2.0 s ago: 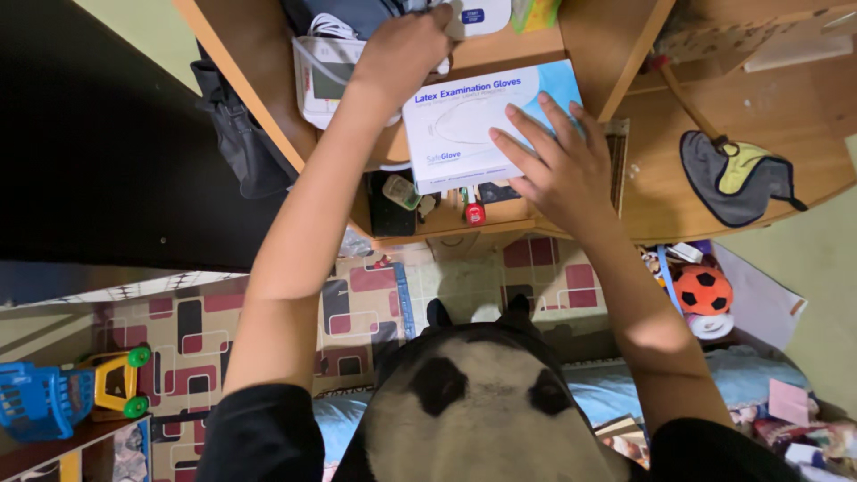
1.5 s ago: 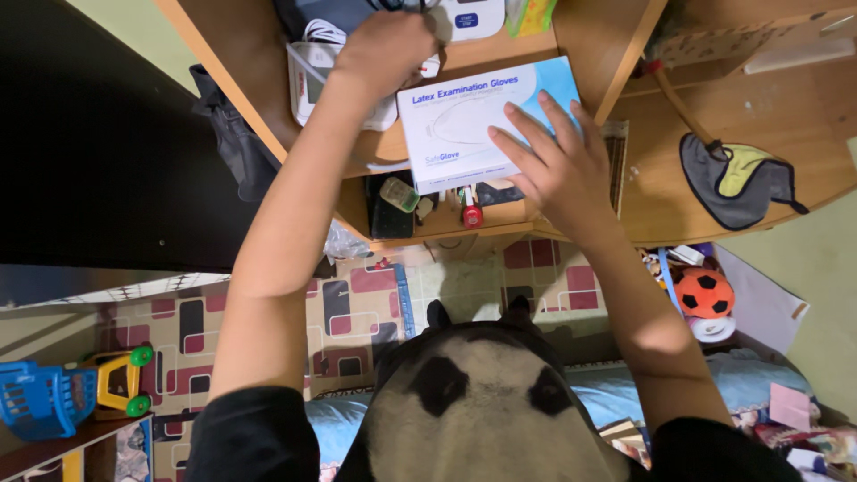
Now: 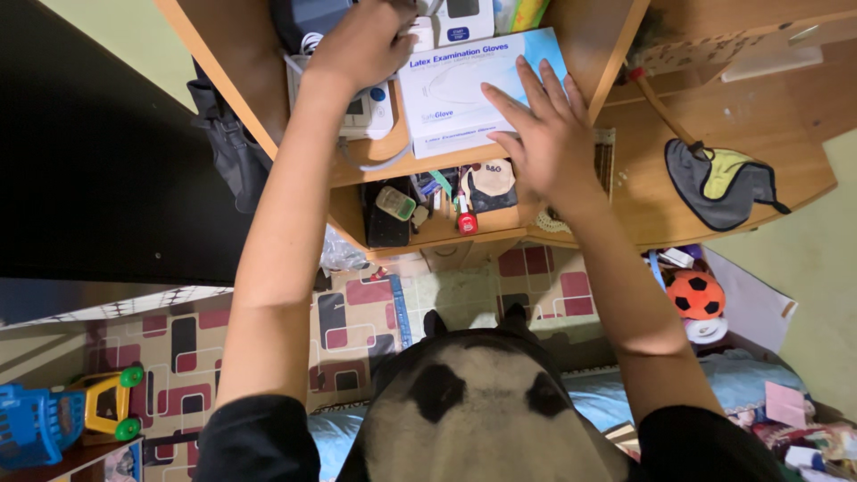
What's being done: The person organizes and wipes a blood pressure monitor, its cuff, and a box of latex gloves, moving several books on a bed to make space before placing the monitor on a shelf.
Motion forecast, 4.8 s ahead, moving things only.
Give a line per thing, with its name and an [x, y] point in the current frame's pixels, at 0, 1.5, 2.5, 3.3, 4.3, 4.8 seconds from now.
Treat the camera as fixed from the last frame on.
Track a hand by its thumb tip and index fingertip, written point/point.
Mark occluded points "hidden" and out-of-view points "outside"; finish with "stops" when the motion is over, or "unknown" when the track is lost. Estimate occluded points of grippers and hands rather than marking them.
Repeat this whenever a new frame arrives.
white and blue latex glove box: [482, 91] [515, 95] stops
left hand: [412, 38]/[416, 16] [525, 195]/[520, 191] [726, 377]/[743, 377] outside outside outside/[552, 472]
right hand: [487, 136]/[485, 87] [580, 164]/[581, 140] [699, 399]/[709, 397] outside outside outside

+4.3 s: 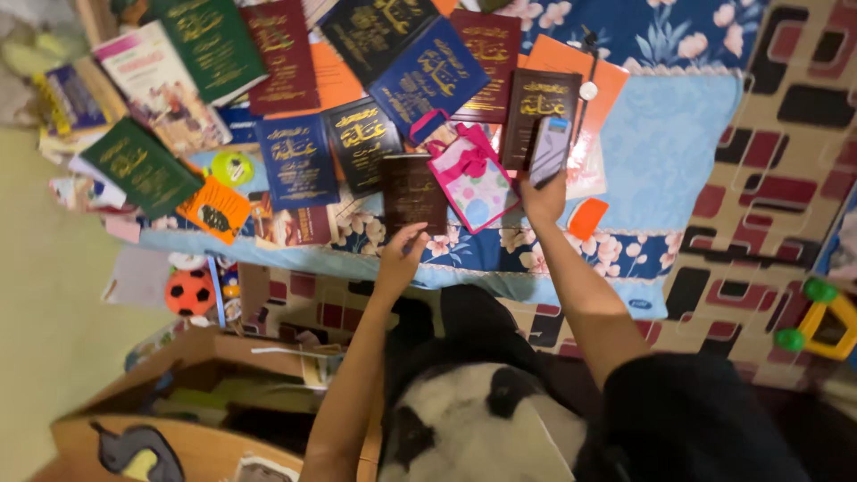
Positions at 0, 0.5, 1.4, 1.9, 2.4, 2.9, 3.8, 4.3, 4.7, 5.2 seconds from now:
slim lavender earphone box: [550, 149] [305, 326] outside outside outside outside outside outside outside outside
gray and yellow cleaning cloth: [139, 455] [139, 455] [139, 455] [139, 455] [136, 461] [142, 456] outside outside outside outside
left hand: [425, 236]/[423, 223] [330, 299]/[338, 281] outside/[149, 453] outside/[133, 472] outside outside outside/[2, 474] outside/[13, 456] outside outside
right hand: [521, 177]/[558, 163] [348, 339]/[349, 290] outside outside [172, 430]/[143, 444] [131, 437]/[137, 432] outside outside outside outside

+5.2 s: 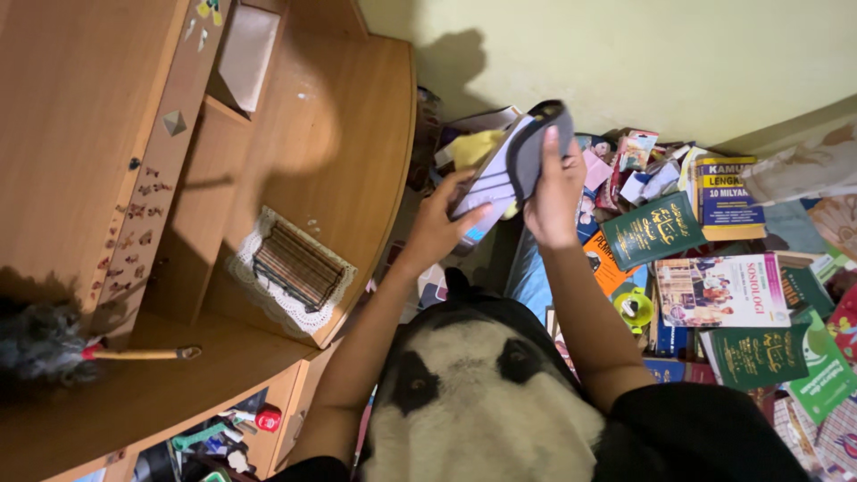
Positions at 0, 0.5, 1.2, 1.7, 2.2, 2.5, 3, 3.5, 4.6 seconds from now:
slim lavender earphone box: [493, 185] [518, 142] [479, 177] [446, 214] [318, 195] [320, 269] [254, 455] outside outside
gray and yellow cleaning cloth: [522, 151] [525, 180] [538, 116] [481, 140] [418, 205] [347, 157] stops
left hand: [487, 209]/[477, 180] [486, 184]/[493, 137] [465, 163]/[499, 156] [428, 184]/[451, 170] [337, 225]/[305, 201] [344, 305]/[306, 275] outside/[221, 463] outside outside
right hand: [550, 133]/[538, 129] [517, 178]/[508, 189] [492, 181]/[495, 162] [455, 211]/[452, 196] [410, 202]/[414, 209] [341, 168]/[345, 164] [281, 397]/[252, 403] outside [66, 443]/outside

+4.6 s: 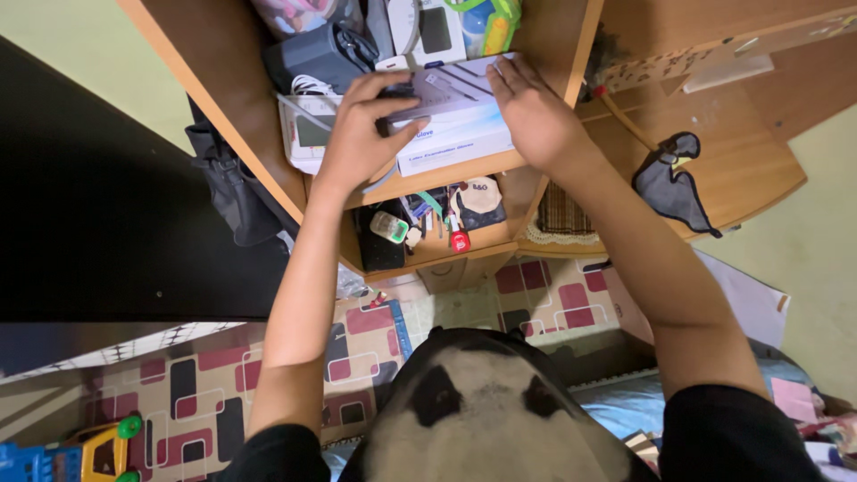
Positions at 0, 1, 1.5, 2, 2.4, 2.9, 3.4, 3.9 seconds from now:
left hand: [420, 127]/[415, 96] [405, 98]/[406, 92] [581, 253]/[581, 255] [719, 340]/[710, 337] [733, 376]/[732, 374] [679, 441]/[652, 423] outside outside
right hand: [525, 112]/[495, 68] [540, 116]/[513, 59] [662, 228]/[647, 216] [723, 339]/[714, 326] [726, 424]/[738, 416] [645, 476]/[654, 479] outside outside

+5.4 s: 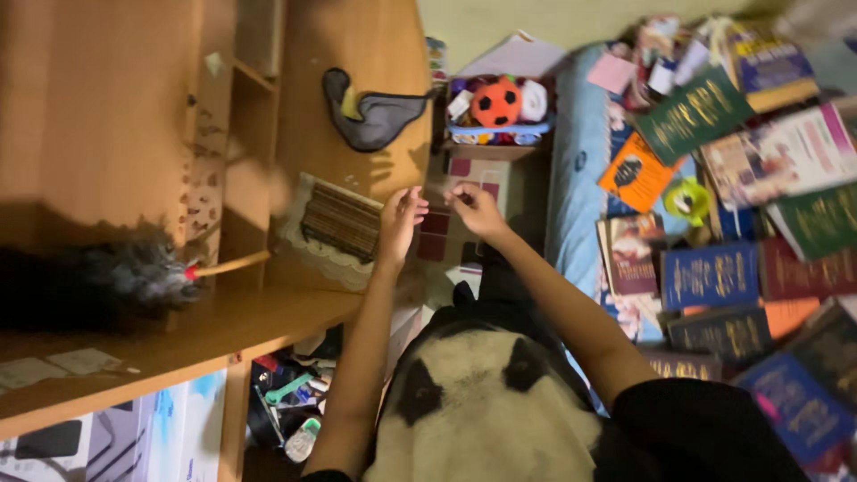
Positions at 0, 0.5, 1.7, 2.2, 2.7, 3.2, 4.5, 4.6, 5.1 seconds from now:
gray and yellow cleaning cloth: [367, 114] [366, 112] [554, 227] [687, 232] [708, 178] [676, 198] [817, 238] outside [836, 307]
green hardcover book with gold lettering: [692, 116] [692, 116] [692, 116] [692, 116] [692, 116] [692, 113] [831, 181] [832, 192] outside
left hand: [414, 193]/[421, 189] [379, 173]/[384, 174] [538, 197]/[531, 200] [701, 212]/[712, 198] [757, 139]/[766, 119] [715, 103]/[694, 82] [834, 173]/[820, 172] [851, 187]/[837, 187] outside
right hand: [448, 194]/[449, 199] [402, 110]/[395, 95] [587, 237]/[584, 218] [690, 232]/[671, 225] [710, 215]/[695, 199] [690, 211]/[676, 197] [776, 209]/[807, 203] [824, 212]/outside [789, 273]/[825, 269]

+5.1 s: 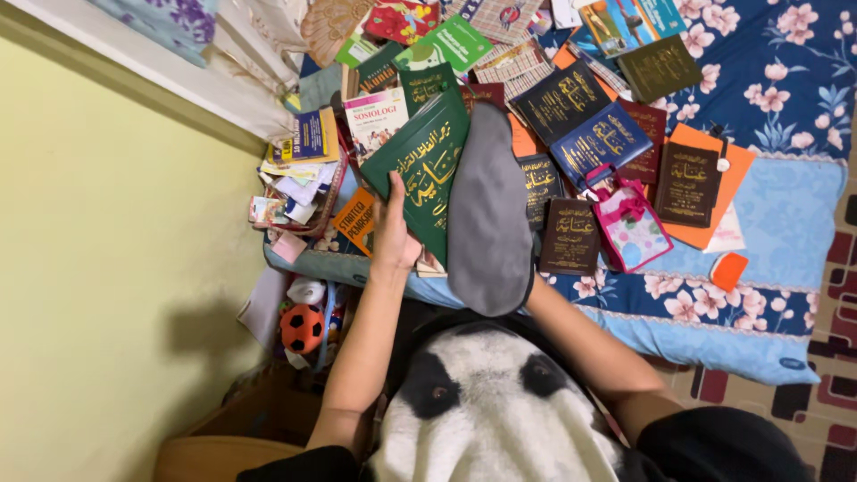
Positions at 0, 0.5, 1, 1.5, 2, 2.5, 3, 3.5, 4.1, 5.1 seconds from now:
gray and yellow cleaning cloth: [489, 214] [488, 214] [559, 227] [514, 214] [569, 206] [568, 192] [543, 189] [544, 194] [557, 198] [517, 178]
green hardcover book with gold lettering: [426, 177] [424, 186] [470, 217] [448, 227] [477, 198] [482, 220] [473, 183] [473, 188] [485, 191] [461, 206]
left hand: [393, 175]/[398, 154] [402, 174]/[420, 158] [417, 196]/[429, 184] [469, 219]/[462, 207] [452, 205]/[449, 192] [480, 214]/[474, 193] [477, 192]/[473, 164] [478, 195]/[473, 167] [476, 206]/[472, 180] [414, 188]/[452, 183]
right hand: [456, 240]/[456, 212] [460, 245]/[457, 216] [535, 217]/[532, 191] [492, 212]/[483, 186] [531, 192]/[533, 141] [538, 191]/[547, 151] [506, 201]/[508, 171] [507, 189]/[504, 175] [521, 199]/[538, 170] [501, 217]/[519, 176]

